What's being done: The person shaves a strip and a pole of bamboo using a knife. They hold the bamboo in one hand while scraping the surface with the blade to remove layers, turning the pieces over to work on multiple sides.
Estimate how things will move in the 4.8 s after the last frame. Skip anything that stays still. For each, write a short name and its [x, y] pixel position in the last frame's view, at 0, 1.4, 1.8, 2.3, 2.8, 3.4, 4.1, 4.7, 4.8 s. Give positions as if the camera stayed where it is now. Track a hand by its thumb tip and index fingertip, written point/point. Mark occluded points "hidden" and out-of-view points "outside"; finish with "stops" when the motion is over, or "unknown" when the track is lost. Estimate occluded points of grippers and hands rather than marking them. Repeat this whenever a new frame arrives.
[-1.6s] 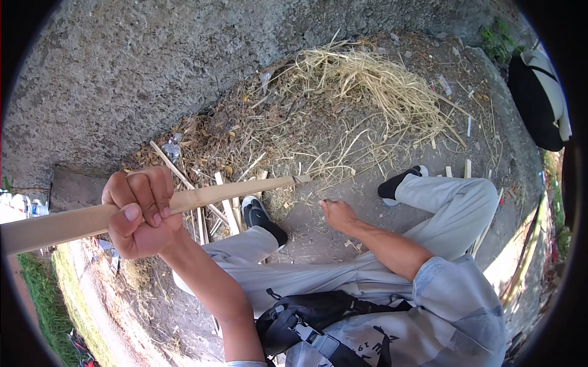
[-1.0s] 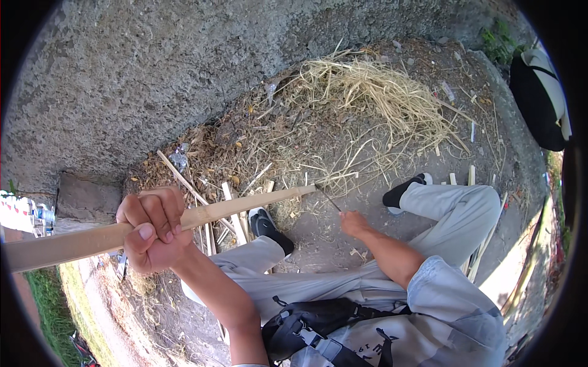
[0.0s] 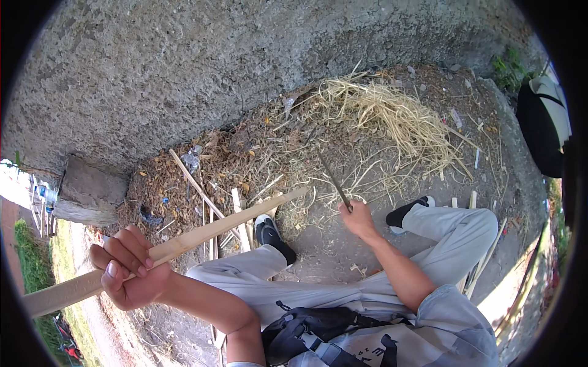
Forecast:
long flat bamboo strip: [176, 246] [179, 166] [230, 86] [253, 62] [252, 65] [237, 78] [230, 88] [210, 118] [200, 126]
long knife with wooden handle: [336, 183] [361, 195] [367, 191] [367, 188] [367, 190] [368, 191] stops
left hand: [109, 267]/[118, 273] [129, 177]/[167, 127] [244, 84]/[237, 92] [264, 59]/[255, 57] [239, 45]/[249, 44] [218, 46]/[224, 47] [203, 57]/[203, 48] [183, 95]/[167, 84] [175, 107]/[156, 95]
right hand: [341, 207]/[346, 209] [353, 209]/[357, 215] [357, 204]/[360, 211] [357, 203]/[360, 209] unknown

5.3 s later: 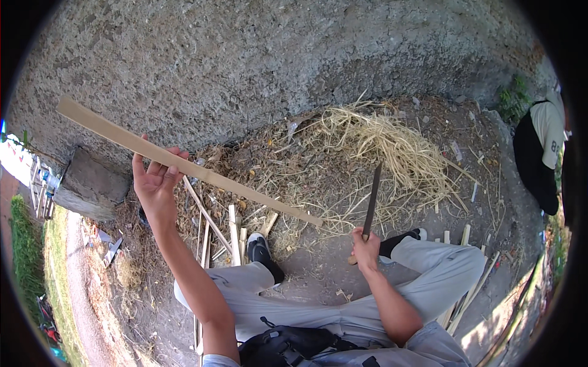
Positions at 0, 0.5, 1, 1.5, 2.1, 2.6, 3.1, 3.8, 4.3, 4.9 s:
long flat bamboo strip: [193, 170] [201, 189] [214, 199] [216, 202] [224, 208] [220, 203] [221, 204] [223, 204] [227, 201] [222, 199]
long knife with wooden handle: [370, 209] [291, 237] [297, 237] [296, 238] [302, 221] [307, 233] [309, 230] [310, 233] [319, 232] [320, 232]
left hand: [177, 164]/[149, 139] [163, 165]/[175, 149] [155, 176]/[177, 174] [155, 175]/[178, 184] [164, 178]/[186, 202] [161, 175]/[181, 195] [161, 174]/[184, 192] [159, 171]/[181, 199] [166, 166]/[185, 194] [163, 164]/[182, 188]
right hand: [353, 231]/[353, 235] [304, 249]/[303, 250] [310, 255]/[308, 258] [303, 256]/[303, 256] [312, 242]/[311, 253] [312, 244]/[315, 254] [314, 243]/[317, 254] [311, 243]/[312, 249] [320, 242]/[323, 255] [322, 244]/[327, 256]

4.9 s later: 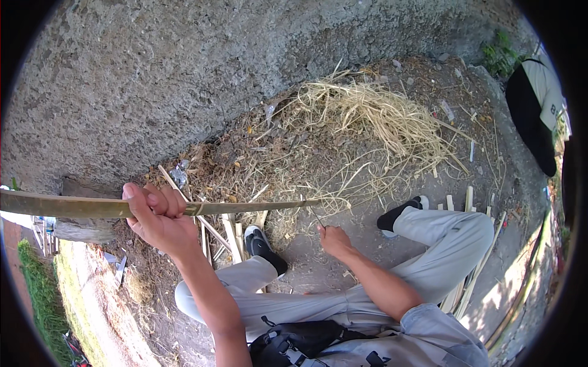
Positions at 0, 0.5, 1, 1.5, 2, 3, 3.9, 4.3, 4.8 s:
long flat bamboo strip: [190, 209] [184, 231] [185, 227] [193, 227] [192, 230] [189, 233] [168, 275] [170, 284] [172, 292]
long knife with wooden handle: [315, 216] [310, 227] [296, 229] [315, 232] [309, 234] [329, 231] [321, 218] [316, 234] [305, 219]
left hand: [122, 187]/[148, 207] [103, 214]/[133, 233] [111, 205]/[139, 227] [116, 200]/[145, 230] [112, 202]/[139, 235] [114, 201]/[138, 233] [65, 312]/[88, 320] [69, 339]/[90, 345] [90, 361]/[107, 359]
right hand: [319, 227]/[327, 238] [316, 236]/[326, 247] [305, 239]/[312, 245] [319, 240]/[327, 247] [322, 241]/[329, 247] [334, 243]/[340, 247] [331, 231]/[341, 236] [329, 240]/[342, 243] [319, 234]/[329, 240]

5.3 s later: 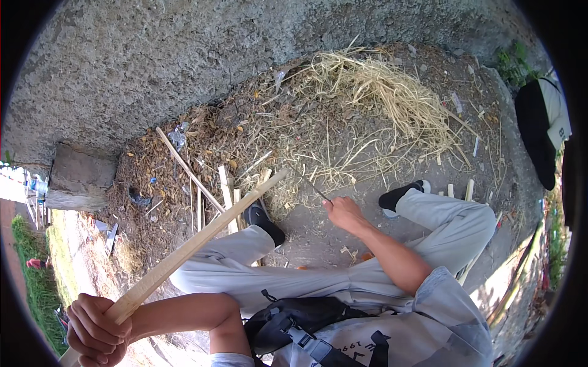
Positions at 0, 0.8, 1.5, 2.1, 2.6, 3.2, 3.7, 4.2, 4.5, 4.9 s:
long flat bamboo strip: [179, 257] [173, 251] [175, 242] [177, 248] [169, 257] [171, 255] [170, 258] [170, 259] [170, 260] [184, 246]
long knife with wooden handle: [316, 190] [323, 193] [382, 127] [360, 149] [327, 211] [334, 189] [360, 163] [377, 158] [366, 163] [336, 160]
bunch of loose bamboo shavings: [340, 165] [337, 167] [362, 126] [366, 115] hidden hidden hidden hidden hidden hidden
left hand: [85, 359]/[101, 354] [74, 349]/[96, 352] [73, 343]/[93, 346] [74, 343]/[94, 345] [69, 319]/[92, 322] [69, 319]/[94, 323] [71, 325]/[94, 326] [71, 328]/[94, 327] [75, 321]/[101, 321] [97, 278]/[119, 280]
right hand: [324, 202]/[335, 213] [337, 205]/[340, 206] [396, 135]/[397, 134] [377, 151]/[391, 161] [347, 216]/[360, 218] [352, 195]/[363, 204] [368, 177]/[375, 186] [373, 169]/[377, 176] [373, 172]/[379, 179] [357, 183]/[356, 198]

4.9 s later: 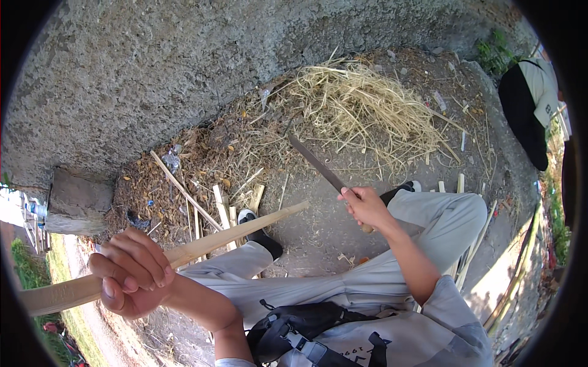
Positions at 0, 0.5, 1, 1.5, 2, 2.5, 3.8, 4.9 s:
long flat bamboo strip: [184, 253] [205, 219] [198, 213] [197, 225] [181, 208] [188, 207] [193, 209] [196, 218]
long knife with wooden handle: [323, 171] [317, 191] [317, 191] [318, 192] [318, 193] [318, 193] stops
left hand: [106, 283]/[125, 286] [149, 239]/[157, 237] [135, 224]/[146, 222] [135, 234]/[135, 219] [117, 205]/[102, 179] [113, 218]/[100, 176] [109, 226]/[112, 191] [97, 244]/[128, 216]
right hand: [345, 190]/[346, 205] [324, 208]/[334, 216] [324, 211]/[334, 218] [324, 211]/[334, 218] [324, 212]/[336, 219] [323, 213]/[334, 218] [324, 215]/[335, 219] [322, 213]/[331, 223]

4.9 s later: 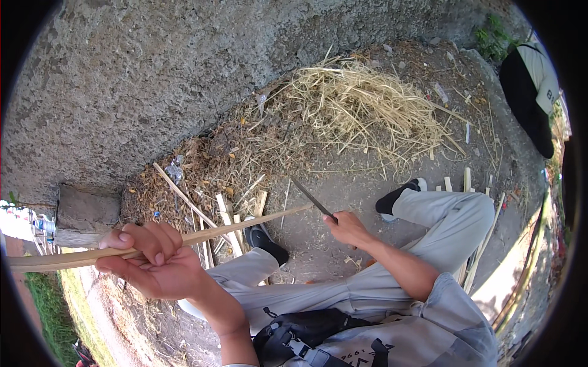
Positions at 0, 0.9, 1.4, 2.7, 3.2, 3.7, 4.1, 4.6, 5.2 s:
long flat bamboo strip: [187, 239] [192, 244] [193, 243] [194, 242] [186, 269] [180, 252] [182, 262] [200, 251] [203, 253]
long knife with wooden handle: [315, 201] [296, 207] [299, 207] [258, 193] [240, 206] [223, 195] [250, 200] [242, 205] [259, 198]
left hand: [98, 267]/[122, 242] [99, 282]/[126, 257] [99, 278]/[129, 259] [102, 277]/[132, 253] [124, 313]/[163, 276] [117, 281]/[157, 239] [121, 299]/[159, 257] [111, 293]/[147, 261] [114, 302]/[147, 264]
right hand: [324, 218]/[334, 228] [313, 224]/[316, 236] [313, 217]/[306, 235] [291, 225]/[292, 235] [280, 240]/[294, 252] [270, 243]/[282, 254] [283, 238]/[298, 251] [278, 247]/[292, 258] [289, 236]/[301, 249]

